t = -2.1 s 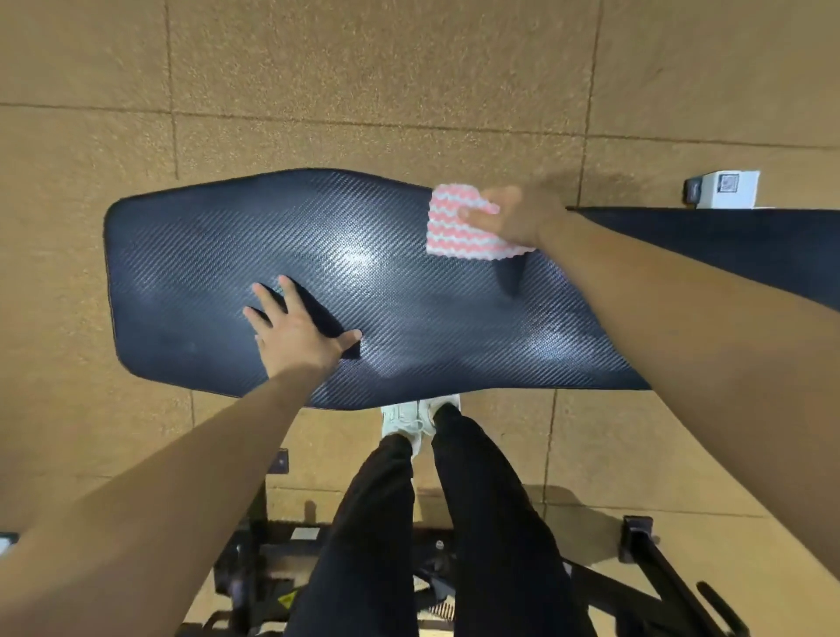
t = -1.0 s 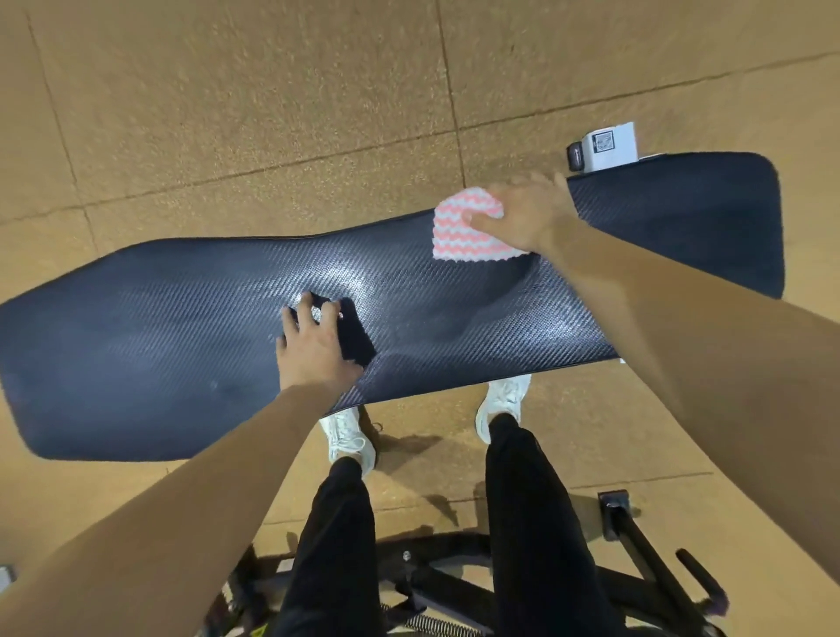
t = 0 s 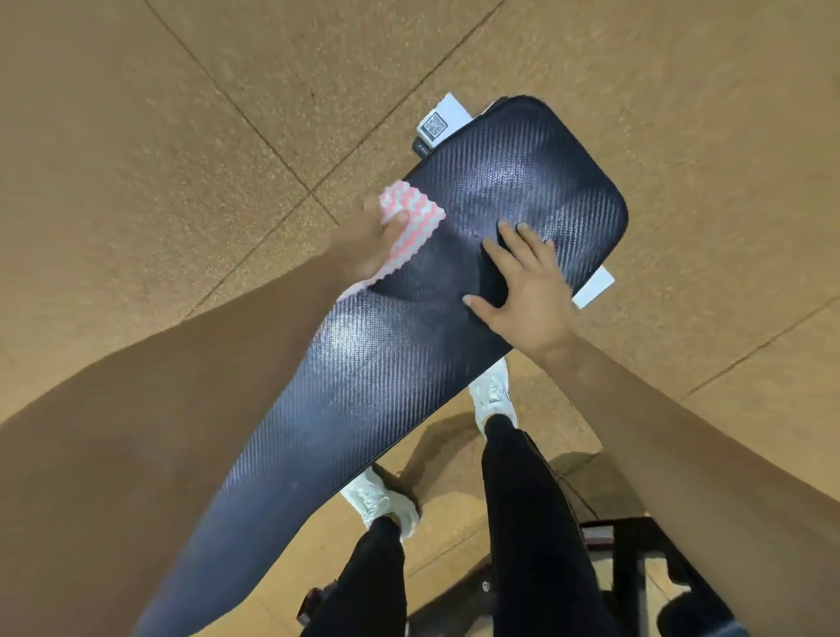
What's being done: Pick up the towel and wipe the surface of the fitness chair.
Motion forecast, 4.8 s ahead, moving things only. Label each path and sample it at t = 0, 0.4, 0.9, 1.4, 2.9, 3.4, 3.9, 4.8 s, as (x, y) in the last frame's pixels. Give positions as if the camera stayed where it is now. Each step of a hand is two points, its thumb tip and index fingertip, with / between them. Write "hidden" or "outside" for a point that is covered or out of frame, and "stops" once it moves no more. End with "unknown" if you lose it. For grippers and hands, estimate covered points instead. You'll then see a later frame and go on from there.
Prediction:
pink and white striped towel: (406, 227) (464, 178) (563, 164) (579, 201) (487, 346) (447, 379) (365, 460) (291, 532)
left hand: (400, 213)/(374, 206) (465, 165)/(428, 140) (597, 157)/(562, 146) (624, 242)/(649, 194) (382, 388)/(388, 346) (318, 473)/(316, 425) (241, 566)/(241, 522) (243, 569)/(243, 524)
right hand: (466, 295)/(492, 238) (537, 293)/(594, 232) (575, 299)/(599, 264) (613, 345)/(620, 325) (494, 318)/(547, 312) (443, 366)/(495, 357) (354, 461)/(400, 434) (278, 539)/(319, 509)

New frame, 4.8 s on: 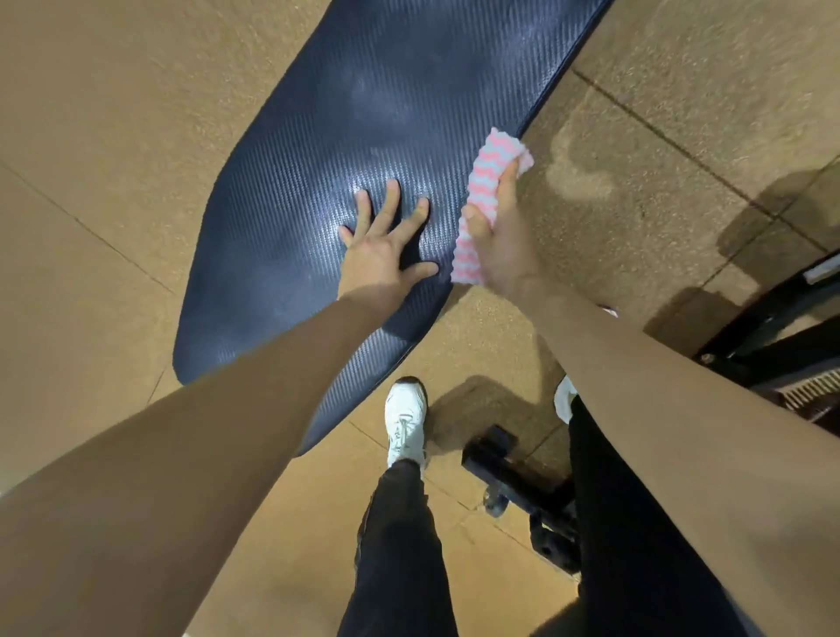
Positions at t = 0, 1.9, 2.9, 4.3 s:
pink and white striped towel: (484, 201) (250, 492) (240, 480) (145, 555)
left hand: (432, 265)/(421, 199) (227, 422)/(242, 397) (272, 483)/(292, 453) (185, 481)/(192, 466)
right hand: (472, 205)/(517, 158) (295, 440)/(298, 457) (302, 461)/(317, 449) (249, 512)/(268, 503)

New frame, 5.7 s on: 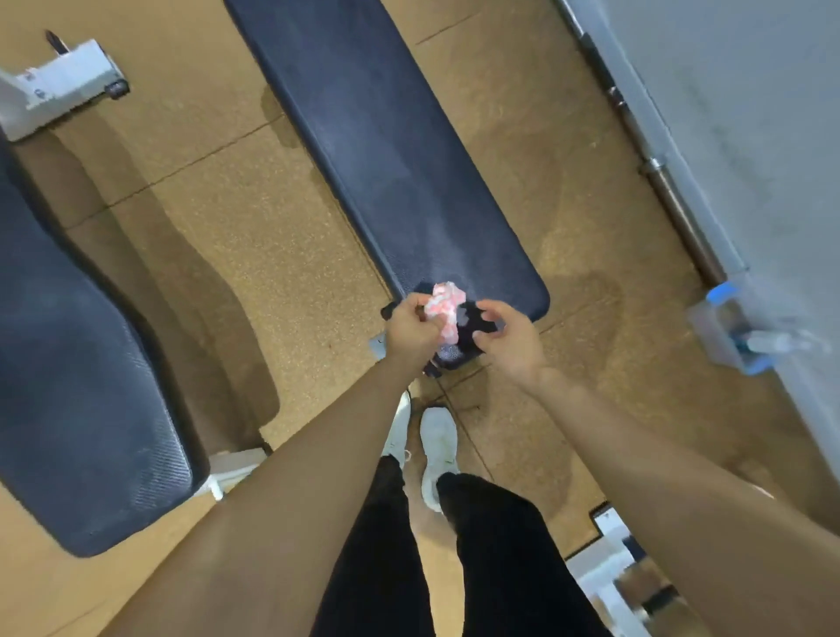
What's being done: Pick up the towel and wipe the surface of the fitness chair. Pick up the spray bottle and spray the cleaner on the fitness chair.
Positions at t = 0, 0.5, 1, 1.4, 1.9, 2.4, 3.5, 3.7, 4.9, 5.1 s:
pink and white striped towel: (445, 309) (463, 296) stops
white spray bottle with teal label: (774, 343) (774, 343) (774, 343) (774, 343) (775, 342) outside (750, 184) (689, 174) (548, 135) (569, 123)
left hand: (443, 323)/(436, 314) (506, 335)/(504, 314) (751, 350)/(764, 352) (827, 334)/(837, 337) (802, 343)/(804, 345) outside/(839, 299) outside/(808, 185) (815, 158)/(751, 162) (492, 256)/(466, 272) (481, 288)/(457, 295)
right hand: (477, 338)/(476, 312) (579, 358)/(571, 350) (782, 383)/(777, 384) outside (819, 349)/(814, 348) outside (811, 69)/(785, 42) (705, 70)/(678, 67) (508, 146)/(506, 139) (534, 149)/(528, 141)

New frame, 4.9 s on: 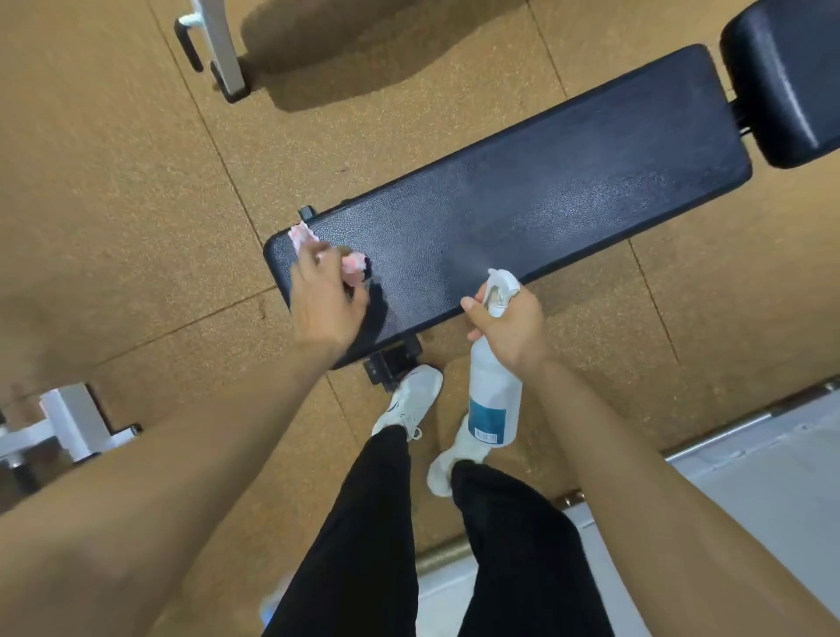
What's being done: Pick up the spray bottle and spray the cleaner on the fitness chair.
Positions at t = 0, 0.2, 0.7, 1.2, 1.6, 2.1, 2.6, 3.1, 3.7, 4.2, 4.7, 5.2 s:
pink and white striped towel: (328, 256) (331, 257) (347, 407) (449, 453) (605, 386) (696, 244) outside outside outside outside outside outside
white spray bottle with teal label: (495, 368) (500, 386) (463, 442) (634, 418) (758, 378) outside outside outside outside outside outside outside
left hand: (359, 284)/(344, 252) (337, 280)/(336, 257) (330, 429)/(347, 426) (433, 472)/(455, 470) (593, 398)/(611, 394) (682, 252)/(700, 246) outside outside outside outside outside outside
right hand: (469, 303)/(479, 302) (457, 324)/(469, 321) (376, 377)/(393, 356) (595, 316)/(602, 324) (767, 256)/(752, 260) outside outside outside outside outside outside outside

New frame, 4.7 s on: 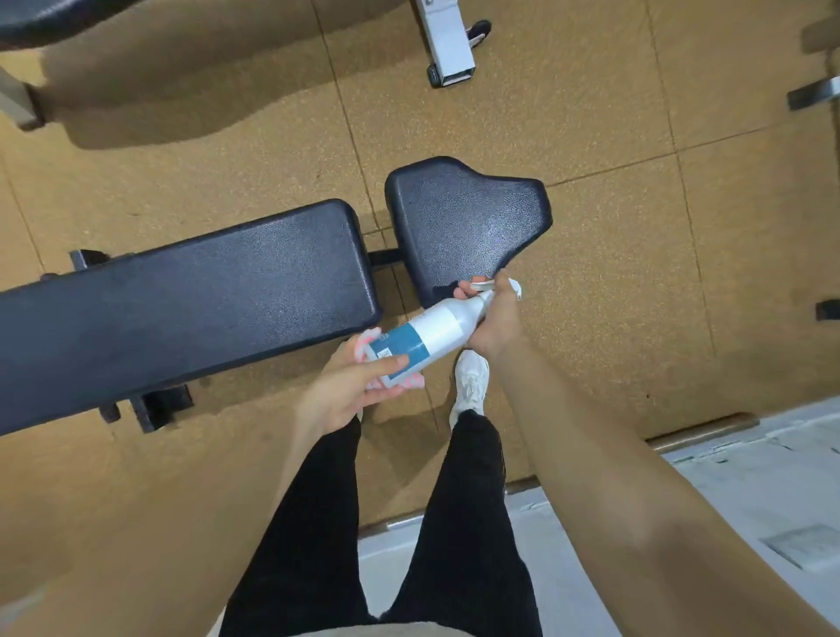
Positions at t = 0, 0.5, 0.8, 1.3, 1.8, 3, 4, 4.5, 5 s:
pink and white striped towel: (386, 363) (439, 371) (447, 383) (375, 399) (557, 318) (444, 487) (403, 511) (267, 547) (193, 559)
white spray bottle with teal label: (437, 332) (492, 331) (504, 346) (433, 348) (590, 265) (486, 439) (354, 461) (210, 501) (123, 521)
left hand: (413, 368)/(389, 338) (490, 381)/(445, 348) (499, 401)/(450, 363) (439, 413)/(392, 377) (614, 314)/(546, 288) (487, 495)/(460, 468) (378, 489)/(393, 482) (239, 524)/(263, 518) (165, 533)/(185, 533)
right hand: (496, 270)/(472, 284) (524, 253)/(507, 267) (534, 268)/(519, 284) (443, 266)/(440, 273) (591, 176)/(586, 199) (468, 381)/(478, 387) (285, 442)/(303, 434) (124, 475)/(157, 464) (31, 520)/(51, 510)

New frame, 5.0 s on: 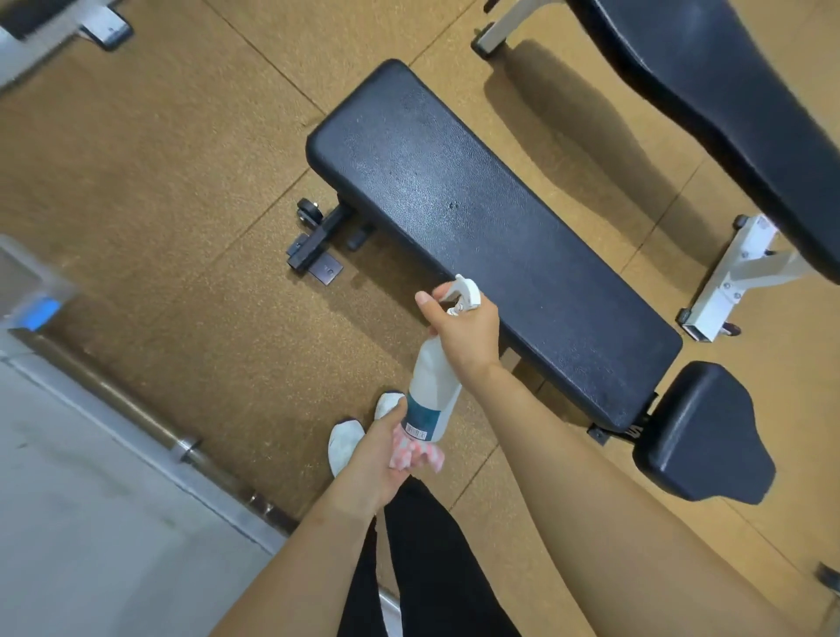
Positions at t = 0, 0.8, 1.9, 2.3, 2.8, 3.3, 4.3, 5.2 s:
pink and white striped towel: (413, 452) (364, 377) (255, 124) (236, 2) outside outside (587, 80) (708, 206)
white spray bottle with teal label: (437, 368) (392, 293) (334, 58) outside outside (513, 33) (634, 127) (754, 258)
left hand: (406, 402)/(436, 426) (364, 333)/(386, 350) (285, 77)/(289, 127) outside/(274, 23) outside (487, 7)/(460, 9) (633, 100)/(586, 115) (728, 226)/(712, 227)
right hand: (418, 293)/(432, 304) (384, 215)/(394, 214) outside outside outside/(490, 16) (580, 51)/(574, 63) (701, 166)/(685, 157) (822, 306)/(804, 303)

